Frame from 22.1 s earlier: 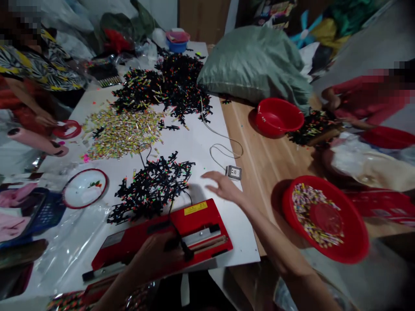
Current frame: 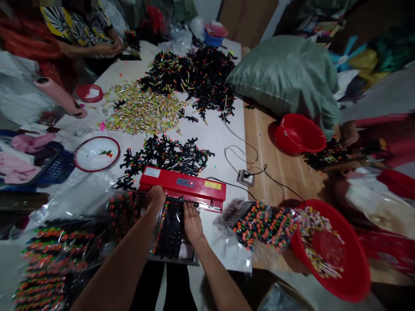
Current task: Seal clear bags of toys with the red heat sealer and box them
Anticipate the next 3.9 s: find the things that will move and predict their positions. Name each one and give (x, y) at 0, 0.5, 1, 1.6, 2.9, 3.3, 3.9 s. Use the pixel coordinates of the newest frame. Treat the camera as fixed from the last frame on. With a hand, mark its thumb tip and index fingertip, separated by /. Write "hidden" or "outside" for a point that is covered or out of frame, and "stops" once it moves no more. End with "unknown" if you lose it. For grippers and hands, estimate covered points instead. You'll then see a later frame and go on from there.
clear bag of colorful toys: (170, 227) (172, 226) (169, 229) (175, 234) (86, 213) stops
clear bag of colorful toys: hidden hidden hidden hidden (115, 306) (165, 257) (175, 230)
right hand: (189, 216)/(184, 203) (185, 214)/(181, 210) (190, 216)/(184, 203) (188, 239)/(186, 233) outside/(161, 283) (204, 237)/(212, 240) (206, 207)/(207, 207)

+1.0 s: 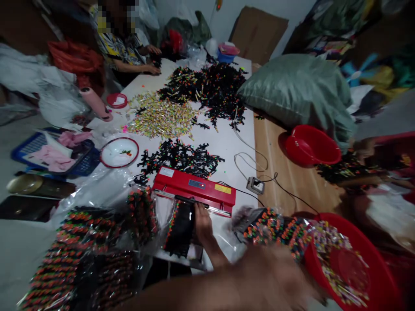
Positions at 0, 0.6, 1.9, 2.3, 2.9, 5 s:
clear bag of colorful toys: (180, 227) (186, 233) (108, 203) (108, 203) (108, 203) hidden
clear bag of colorful toys: hidden hidden (141, 280) (178, 253) (187, 228) (129, 220)
left hand: (233, 228)/(231, 226) (100, 243)/(118, 222) unknown
right hand: (202, 217)/(195, 204) (199, 239)/(196, 234) (179, 291)/(180, 267) (216, 237)/(223, 241) (217, 209)/(218, 210) (140, 235)/(145, 219)

